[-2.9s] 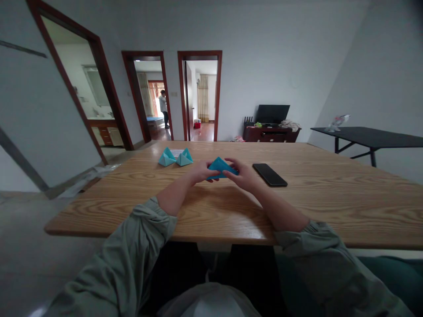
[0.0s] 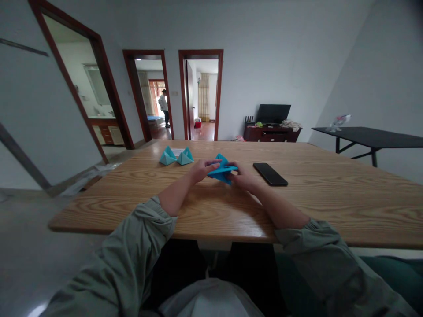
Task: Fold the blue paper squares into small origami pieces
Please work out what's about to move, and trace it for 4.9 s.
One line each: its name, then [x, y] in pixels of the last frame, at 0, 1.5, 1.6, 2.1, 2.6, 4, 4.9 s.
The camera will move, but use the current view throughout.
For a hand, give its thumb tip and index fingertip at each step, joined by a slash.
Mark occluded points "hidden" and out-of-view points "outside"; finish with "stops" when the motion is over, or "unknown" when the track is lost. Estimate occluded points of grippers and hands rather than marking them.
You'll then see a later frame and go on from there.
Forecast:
left hand: [219, 165]/[222, 161] [223, 170]/[221, 170] [223, 168]/[221, 168] [222, 164]/[222, 165] [222, 167]/[221, 164] [216, 164]/[211, 169] [210, 158]/[208, 157]
right hand: [227, 176]/[226, 165] [229, 167]/[230, 159] [228, 167]/[227, 162] [230, 165]/[225, 163] [228, 166]/[225, 164] [237, 157]/[238, 167] [231, 170]/[225, 164]

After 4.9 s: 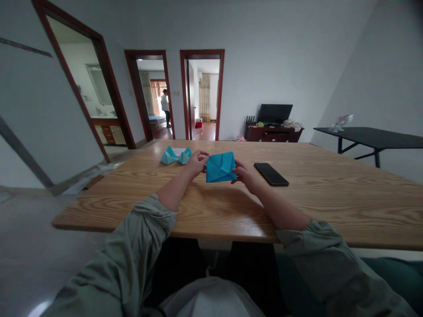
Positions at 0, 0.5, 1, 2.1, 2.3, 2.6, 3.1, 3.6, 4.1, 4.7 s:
bright blue origami paper: [220, 167] [231, 168] [227, 167] [224, 159] [225, 161] [220, 168] [226, 160] [228, 165] [225, 165] [227, 161]
left hand: [212, 158]/[209, 156] [233, 178]/[226, 156] [223, 168]/[223, 154] [208, 161]/[216, 154] [210, 167]/[221, 157] [214, 164]/[217, 155] [227, 156]/[227, 153] [230, 160]/[224, 158] [231, 162]/[229, 160] [227, 158]/[223, 159]
right hand: [232, 169]/[226, 163] [232, 167]/[232, 167] [229, 165]/[228, 159] [239, 166]/[236, 159] [238, 168]/[232, 156] [229, 170]/[222, 164] [231, 156]/[222, 157] [231, 162]/[228, 162] [232, 163]/[233, 165] [228, 161]/[232, 163]

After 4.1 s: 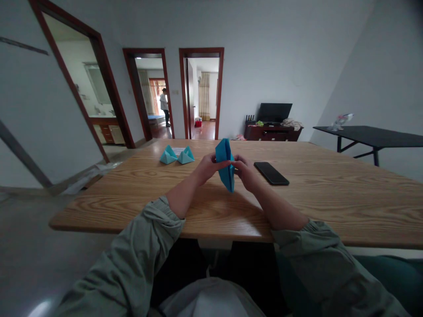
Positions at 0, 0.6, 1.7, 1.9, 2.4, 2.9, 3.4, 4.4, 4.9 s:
left hand: [231, 162]/[229, 159] [227, 158]/[223, 158] [216, 163]/[217, 160] [209, 169]/[211, 167] [212, 178]/[217, 178] [210, 180]/[211, 176] [207, 179]/[207, 176] [206, 165]/[202, 165] [204, 160]/[200, 161]
right hand: [232, 163]/[233, 164] [228, 161]/[232, 162] [231, 167]/[227, 164] [232, 174]/[228, 172] [231, 179]/[226, 179] [235, 180]/[231, 178] [241, 179]/[240, 177] [240, 178]/[238, 165] [238, 178]/[235, 166]

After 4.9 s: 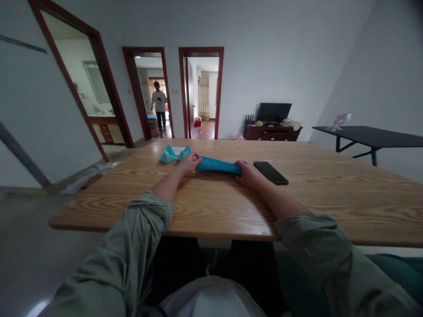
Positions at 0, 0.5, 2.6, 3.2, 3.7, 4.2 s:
bright blue origami paper: [219, 166] [218, 163] [232, 157] [215, 172] [216, 170] [224, 174]
left hand: [203, 159]/[199, 160] [200, 154]/[196, 155] [200, 151]/[202, 151] [188, 171]/[189, 170] [223, 184]/[221, 175] [218, 178]/[213, 170]
right hand: [237, 177]/[234, 165] [239, 170]/[236, 158] [260, 148]/[256, 146] [244, 172]/[246, 174] [242, 169]/[246, 170] [218, 178]/[218, 171]

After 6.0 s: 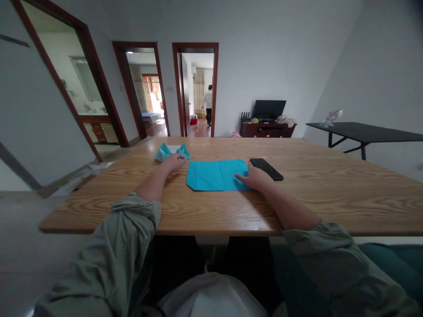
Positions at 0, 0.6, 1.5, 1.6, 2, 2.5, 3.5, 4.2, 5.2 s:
left hand: [186, 161]/[185, 160] [195, 169]/[192, 170] [201, 180]/[204, 166] [201, 171]/[200, 162] [197, 156]/[194, 153] [200, 171]/[205, 163] [193, 177]/[199, 169] [193, 159]/[194, 151] [217, 176]/[213, 167]
right hand: [236, 173]/[248, 161] [221, 185]/[221, 173] unknown

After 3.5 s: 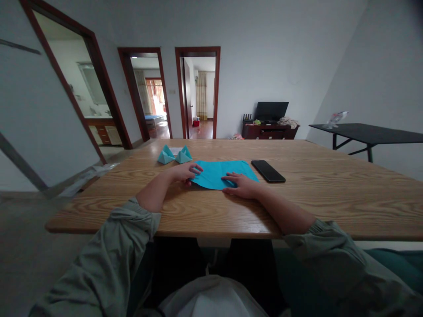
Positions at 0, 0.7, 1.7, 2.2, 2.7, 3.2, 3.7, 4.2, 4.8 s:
pale teal origami piece: [184, 155] [184, 155] [184, 155] [184, 155] [185, 153] [195, 139] [215, 147] [220, 148] [213, 142]
left hand: [196, 179]/[202, 171] [195, 161]/[197, 153] [219, 178]/[215, 169] [207, 171]/[200, 164] [183, 159]/[183, 147] [192, 155]/[192, 154] [212, 159]/[211, 158] [218, 157]/[211, 146] [213, 152]/[217, 146]
right hand: [225, 191]/[222, 178] [224, 192]/[220, 180] [224, 181]/[227, 171] [231, 170]/[235, 164] [229, 172]/[230, 168] [229, 166]/[228, 159] [229, 156]/[224, 151] [225, 155]/[226, 152] [219, 156]/[219, 143]

